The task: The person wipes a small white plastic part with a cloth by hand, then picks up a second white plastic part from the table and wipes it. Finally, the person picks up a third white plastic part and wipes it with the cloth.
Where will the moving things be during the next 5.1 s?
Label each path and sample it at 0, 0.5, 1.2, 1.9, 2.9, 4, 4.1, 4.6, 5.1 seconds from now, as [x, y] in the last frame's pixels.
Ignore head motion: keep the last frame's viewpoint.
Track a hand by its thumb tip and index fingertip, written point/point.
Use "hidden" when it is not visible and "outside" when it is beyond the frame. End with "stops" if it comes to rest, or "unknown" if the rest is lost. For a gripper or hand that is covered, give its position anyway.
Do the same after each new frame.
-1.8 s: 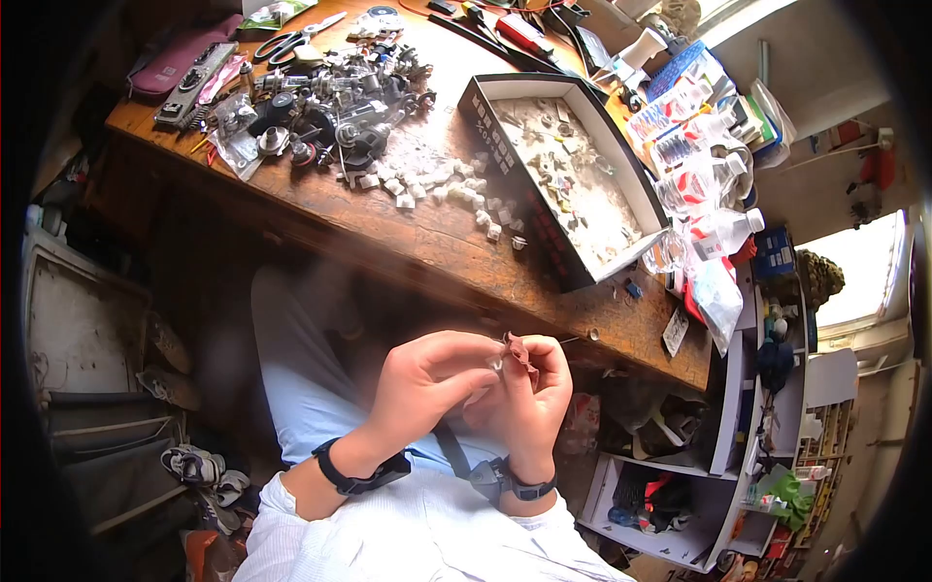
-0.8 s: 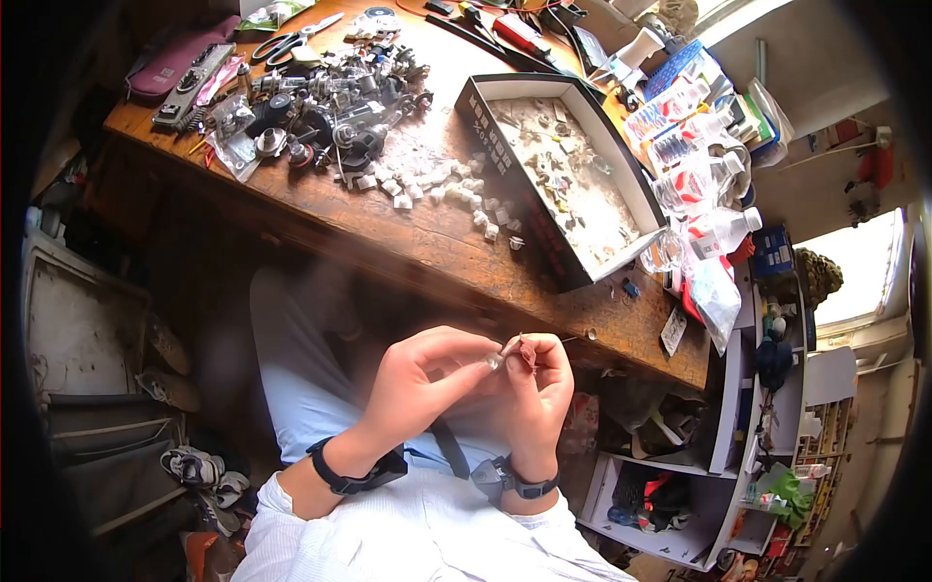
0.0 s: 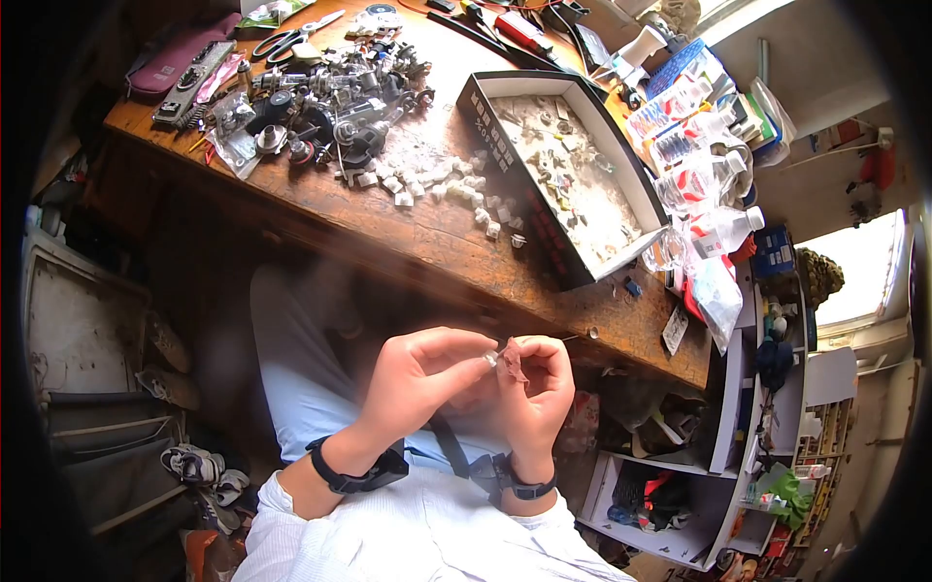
small brown cloth: [513, 359] [511, 357] [504, 352] [503, 350] [504, 354] [501, 345] [498, 347] [487, 352] [482, 357]
small white plastic part: [491, 358] [488, 359] [484, 352] [486, 348] [486, 350] [466, 331] [468, 332] [468, 344] [462, 341]
left hand: [481, 367]/[487, 348] [475, 367]/[494, 341] [473, 364]/[491, 340] [482, 354]/[494, 331] [482, 352]/[491, 335] [459, 335]/[467, 317] [459, 337]/[468, 318] [458, 354]/[464, 334] [456, 351]/[465, 331]
right hand: [502, 356]/[521, 352] [498, 356]/[517, 348] [498, 349]/[510, 347] [502, 344]/[511, 348] [504, 347]/[508, 346] [500, 348]/[499, 341] [496, 348]/[493, 345] [501, 353]/[498, 355] [486, 367]/[490, 348]

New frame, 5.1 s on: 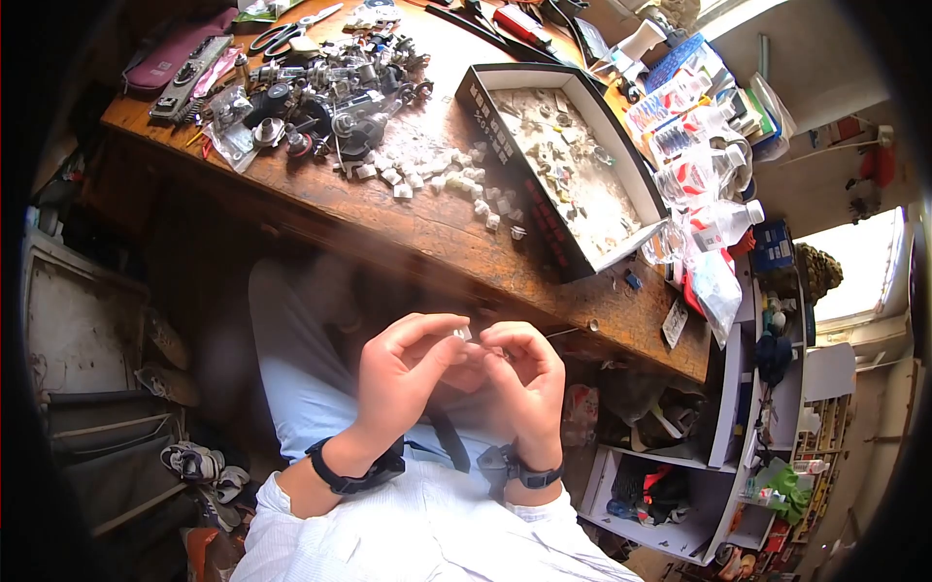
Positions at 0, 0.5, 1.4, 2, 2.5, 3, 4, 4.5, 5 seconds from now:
small brown cloth: [482, 349] [487, 350] [490, 350] [480, 341] [482, 344] [494, 351] [496, 351] [497, 349] [501, 343]
small white plastic part: [462, 333] [471, 343] [471, 338] [456, 329] [462, 336] [473, 346] [480, 347] [481, 352] [484, 354]
left hand: [456, 343]/[465, 323] [465, 350]/[474, 332] [460, 348]/[469, 327] [447, 336]/[454, 315] [455, 346]/[461, 325] [464, 357]/[470, 336] [466, 357]/[473, 334] [468, 362]/[476, 338] [469, 360]/[485, 338]

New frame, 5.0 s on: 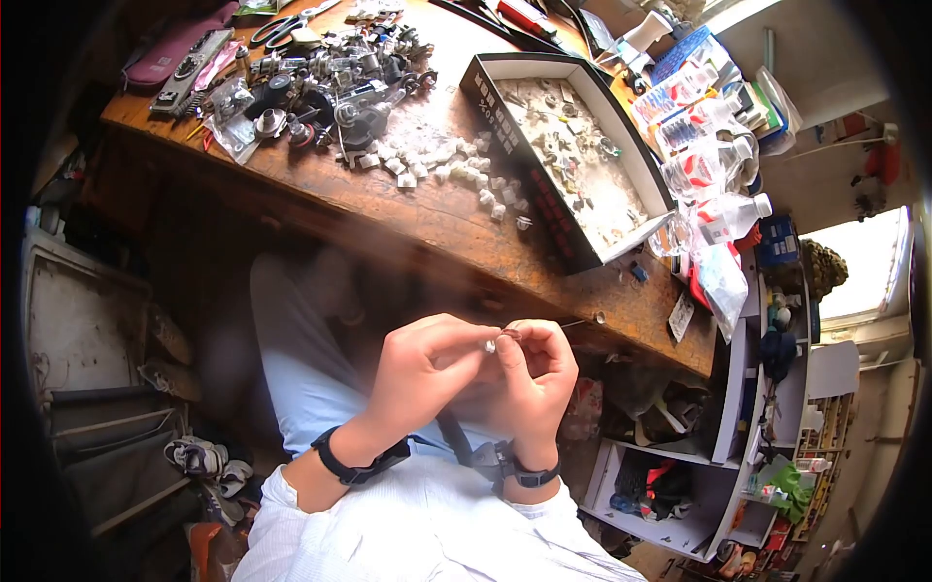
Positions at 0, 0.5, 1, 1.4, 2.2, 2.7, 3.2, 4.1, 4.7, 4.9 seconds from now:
small brown cloth: [507, 335] [503, 323] [506, 323] [510, 328] [508, 340] [487, 329] [486, 341] [462, 375] [490, 362] [487, 358]
small white plastic part: [489, 346] [489, 343] [489, 336] [487, 338] [492, 348] [474, 335] [474, 354] [451, 370] [461, 362] [463, 361]
left hand: [474, 352]/[491, 330] [477, 349]/[489, 331] [482, 345]/[492, 324] [484, 346]/[495, 328] [475, 350]/[487, 326] [461, 342]/[464, 325] [460, 357]/[467, 346] [438, 376]/[438, 360] [453, 371]/[450, 348] [453, 372]/[449, 348]
right hand: [501, 340]/[511, 334] [501, 329]/[510, 323] [507, 330]/[516, 320] [502, 338]/[514, 326] [506, 346]/[515, 339] [491, 331]/[498, 324] [482, 351]/[492, 338] [458, 390]/[466, 376] [479, 375]/[491, 369] [475, 373]/[489, 362]

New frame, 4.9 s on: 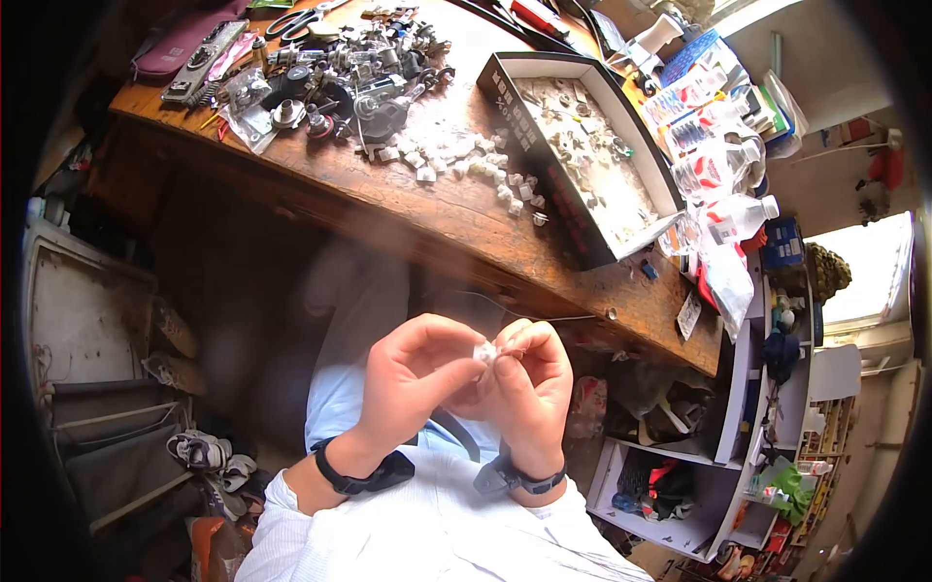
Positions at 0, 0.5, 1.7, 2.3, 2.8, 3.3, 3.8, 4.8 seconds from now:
small brown cloth: [510, 349] [502, 357] [501, 352] [506, 359] [508, 363] [505, 358] [534, 362] [559, 339]
small white plastic part: [485, 352] [481, 356] [483, 351] [489, 358] [494, 368] [484, 359] [429, 183] [419, 176]
small white plastic part: [504, 192] [504, 192] [504, 192] [504, 192] [504, 192] [504, 192] [504, 192] [516, 323]
left hand: [475, 363]/[472, 339] [464, 367]/[469, 344] [467, 352]/[483, 334] [472, 362]/[484, 343] [475, 371]/[489, 353] [476, 360]/[485, 345] [437, 197]/[442, 171] [517, 335]/[520, 311]
right hand: [498, 363]/[511, 353] [496, 365]/[506, 354] [498, 357]/[510, 348] [500, 357]/[509, 347] [500, 364]/[511, 354] [504, 361]/[508, 350] [537, 359]/[540, 355] [560, 341]/[564, 333]

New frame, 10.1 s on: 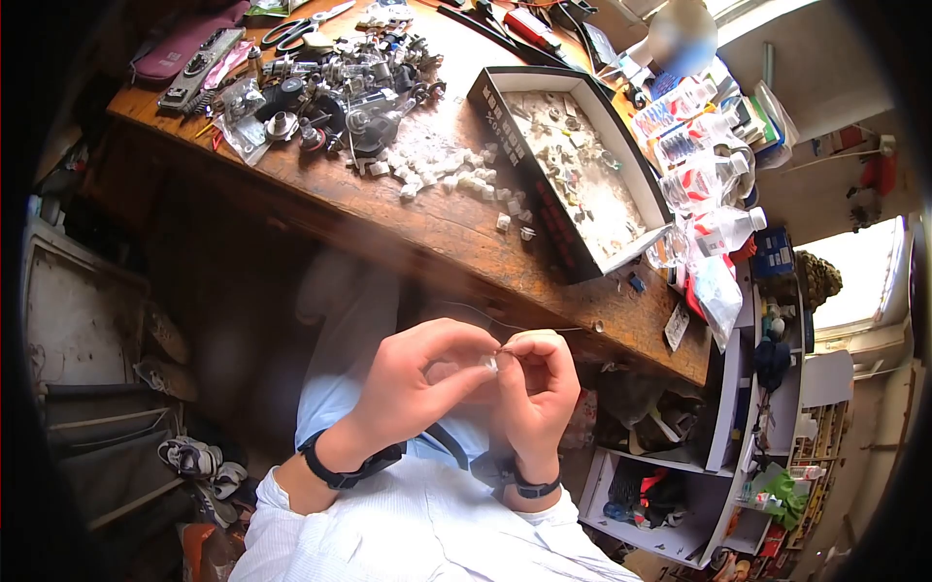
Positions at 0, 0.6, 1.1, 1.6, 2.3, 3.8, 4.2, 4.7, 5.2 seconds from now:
right hand: [500, 356]/[509, 350] [521, 351]/[534, 350] [504, 358]/[518, 353] [501, 358]/[509, 352] [495, 364]/[506, 358] [512, 356]/[525, 351] [509, 354]/[522, 350] [514, 351]/[523, 347] [515, 350]/[525, 349]

